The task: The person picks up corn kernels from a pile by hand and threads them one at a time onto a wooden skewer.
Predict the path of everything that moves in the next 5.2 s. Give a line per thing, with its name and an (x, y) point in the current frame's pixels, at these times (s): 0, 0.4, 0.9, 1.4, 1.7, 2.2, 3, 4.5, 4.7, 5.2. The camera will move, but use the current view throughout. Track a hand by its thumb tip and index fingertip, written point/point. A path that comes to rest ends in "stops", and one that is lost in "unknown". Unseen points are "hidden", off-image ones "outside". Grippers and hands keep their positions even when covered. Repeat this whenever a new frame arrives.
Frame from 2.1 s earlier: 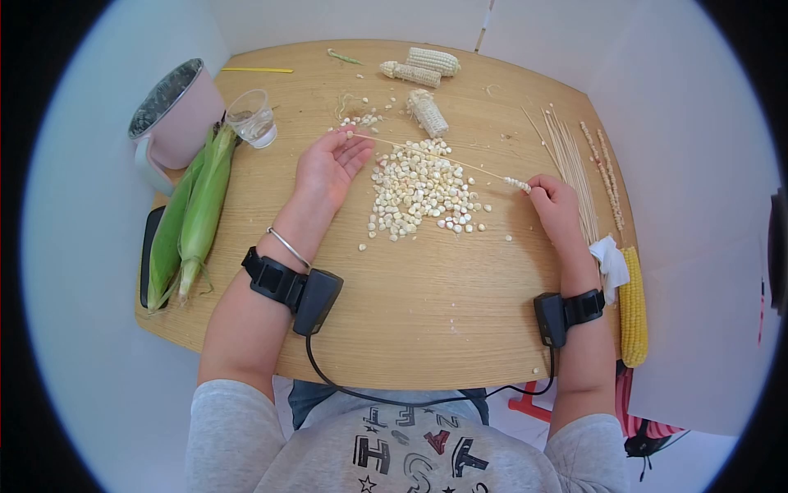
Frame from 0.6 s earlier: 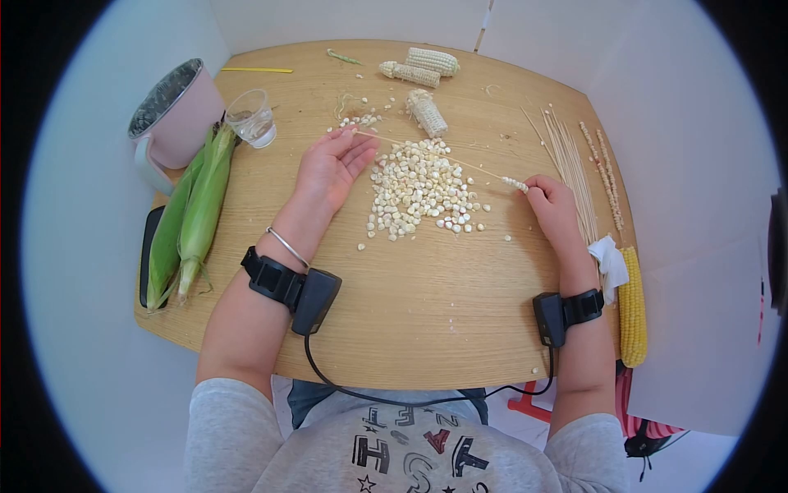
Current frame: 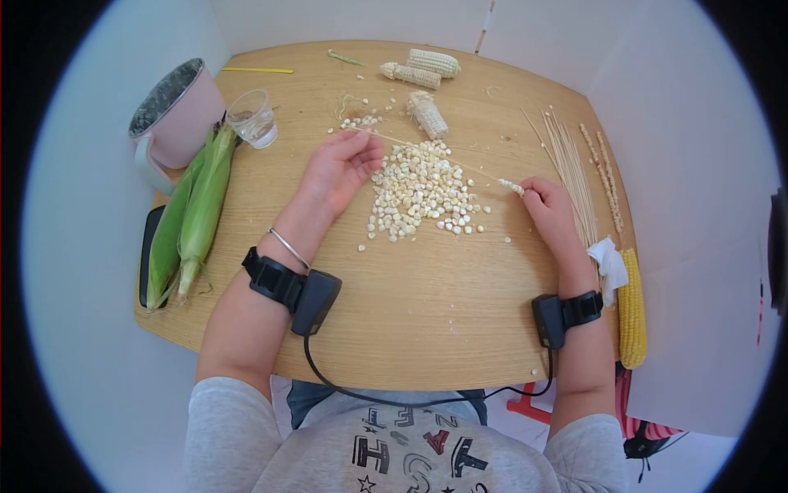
wooden skewer with threaded kernels: (436, 154) (407, 157) (382, 163) (431, 141) (432, 143) (432, 146) (450, 154) hidden (449, 160) (449, 160)
white corn kernel: (371, 132) (423, 162) (451, 193) hidden hidden hidden hidden hidden hidden hidden
white corn kernel: hidden hidden hidden hidden hidden (421, 180) (354, 140) stops
left hand: (361, 133)/(367, 130) (415, 163)/(420, 160) (448, 197)/(453, 188) (406, 178)/(411, 170) (408, 197)/(418, 192) (418, 190)/(409, 182) (355, 143)/(361, 132) (351, 140)/(356, 132) stops
right hand: (529, 193)/(521, 193) (504, 197)/(496, 197) (488, 208)/(477, 210) (517, 189)/(508, 188) (519, 188)/(510, 188) (519, 189)/(509, 190) (536, 189)/(528, 189) unknown

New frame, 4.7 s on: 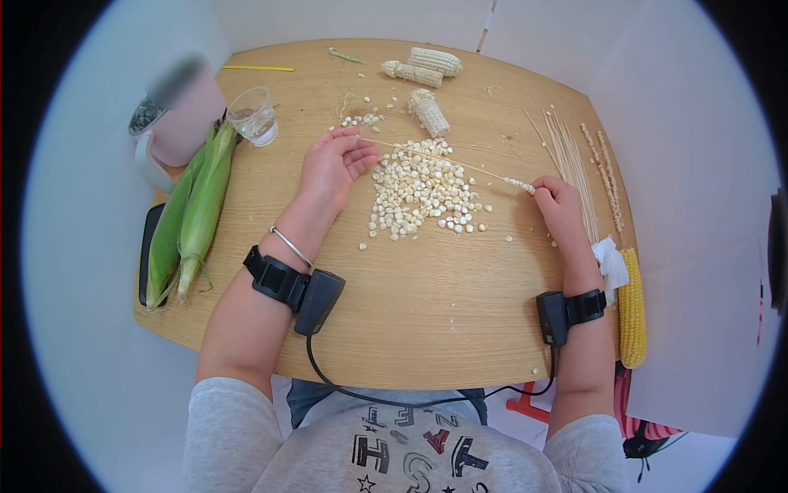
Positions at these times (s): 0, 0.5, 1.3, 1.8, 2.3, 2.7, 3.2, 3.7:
wooden skewer with threaded kernels: (451, 159) (451, 159) (449, 156) (448, 155) (441, 154) (407, 157) (383, 164) (381, 163)
white corn kernel: (358, 137) (361, 137) (364, 133) (367, 131) (378, 135) (426, 165) (450, 191) hidden
left hand: (352, 138)/(356, 131) (354, 137)/(355, 133) (359, 134)/(362, 128) (359, 133)/(365, 129) (369, 135)/(375, 131) (418, 165)/(423, 161) (447, 195)/(450, 187) unknown
right hand: (539, 191)/(533, 192) (539, 191)/(533, 192) (538, 191)/(533, 192) (539, 192)/(533, 193) (535, 191)/(528, 192) (505, 199)/(498, 200) (488, 209)/(480, 208) (488, 209)/(484, 209)

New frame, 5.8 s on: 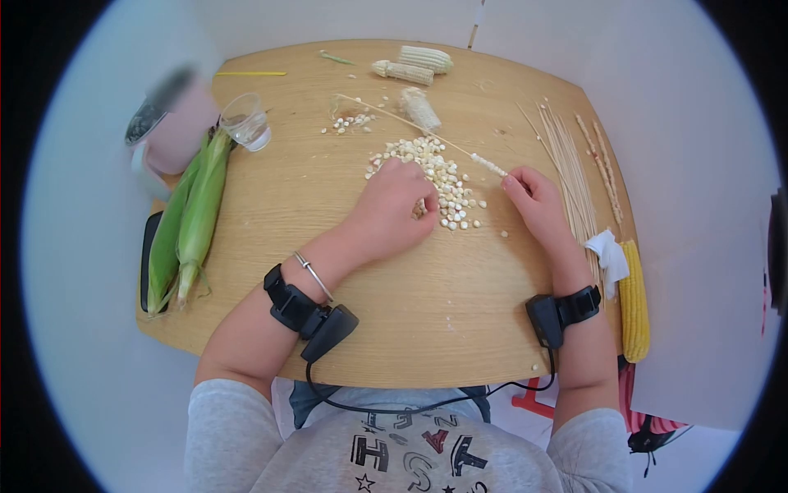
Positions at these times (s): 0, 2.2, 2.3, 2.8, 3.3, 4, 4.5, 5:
left hand: (431, 217)/(428, 210) (338, 139)/(340, 131) (339, 139)/(340, 132) (341, 138)/(339, 131) (342, 138)/(339, 133) (345, 137)/(343, 133) (342, 136)/(342, 132) (343, 130)/(352, 125)

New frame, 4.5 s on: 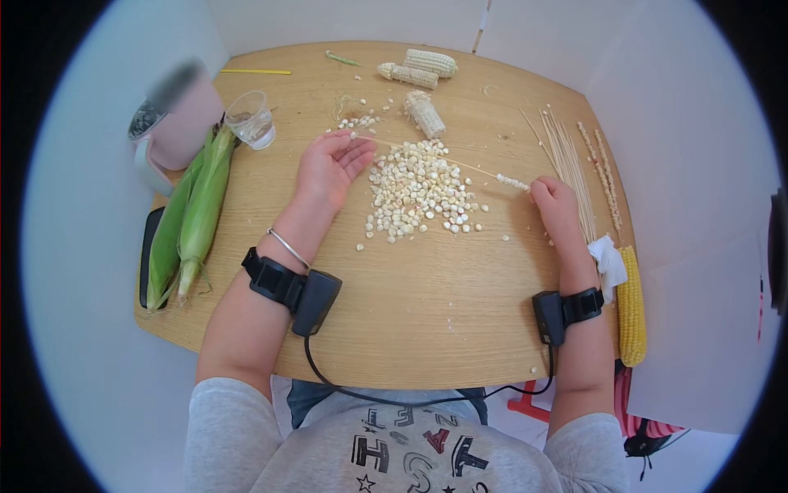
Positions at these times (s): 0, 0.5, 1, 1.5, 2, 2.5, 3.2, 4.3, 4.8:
white corn kernel: (352, 134) (354, 128) (359, 128) (362, 129) (363, 130) (371, 131) hidden hidden hidden
left hand: (348, 137)/(348, 132) (349, 131)/(357, 126) (353, 130)/(359, 127) (355, 131)/(363, 129) (354, 132)/(365, 132) (361, 131)/(371, 130) (383, 146)/(392, 137) (409, 190)/(409, 177) (402, 165)/(398, 161)

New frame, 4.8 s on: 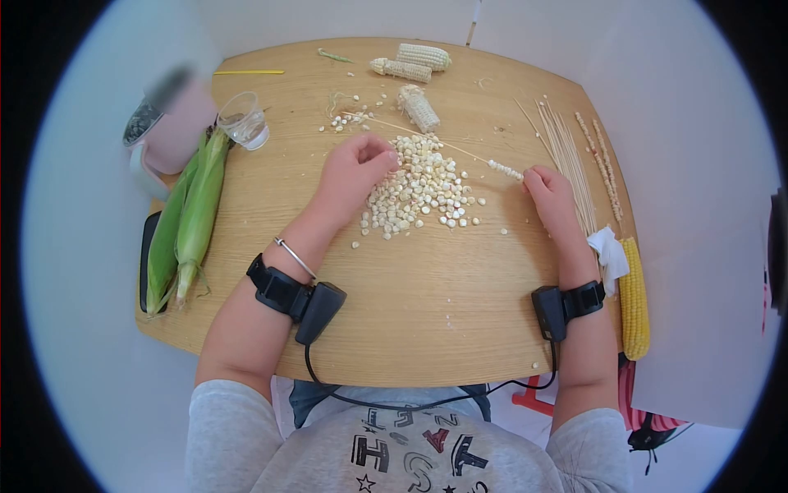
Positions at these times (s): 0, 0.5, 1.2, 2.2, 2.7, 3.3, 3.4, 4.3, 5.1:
wooden skewer with threaded kernels: (440, 142) (442, 140) (438, 148) (439, 158) (440, 158) (439, 158) (439, 158) (437, 149) (438, 148)
white corn kernel: (395, 153) (380, 142) (346, 130) (347, 139) (346, 140) (346, 139) (346, 140) (347, 128) (348, 128)
left hand: (396, 160)/(391, 156) (371, 142)/(379, 136) (345, 131)/(349, 127) (339, 139)/(344, 128) (344, 141)/(341, 130) (345, 141)/(342, 129) (346, 141)/(342, 128) (339, 129)/(350, 132) (341, 128)/(347, 130)

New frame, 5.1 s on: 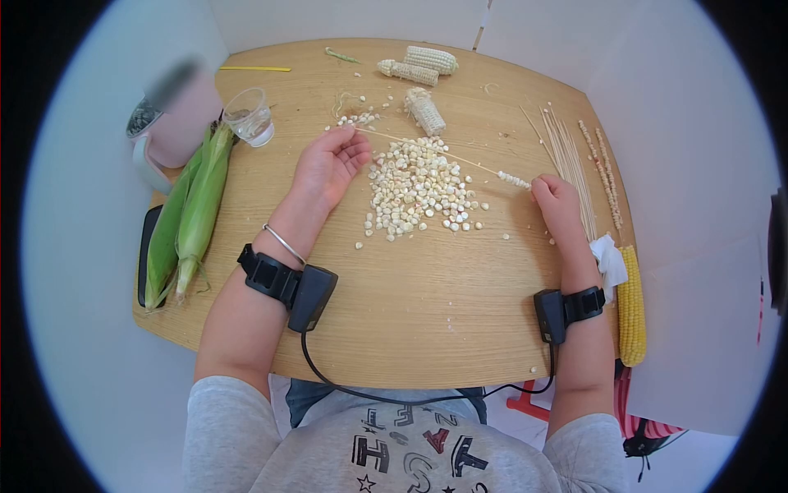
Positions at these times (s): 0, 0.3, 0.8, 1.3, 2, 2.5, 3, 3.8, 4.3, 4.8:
wooden skewer with threaded kernels: (443, 152) (443, 152) (443, 153) (444, 150) (435, 151) (401, 158) (381, 166) (453, 113) (437, 127) (435, 129)
white corn kernel: (355, 128) (358, 128) (358, 130) (362, 128) (378, 133) (430, 168) (447, 187) hidden hidden hidden
left hand: (347, 128)/(353, 130) (352, 128)/(354, 128) (351, 128)/(356, 128) (354, 128)/(359, 129) (367, 132)/(374, 133) (424, 170)/(429, 169) (443, 193)/(445, 187) (385, 159)/(389, 152) (414, 191)/(417, 181) (408, 183)/(409, 179)

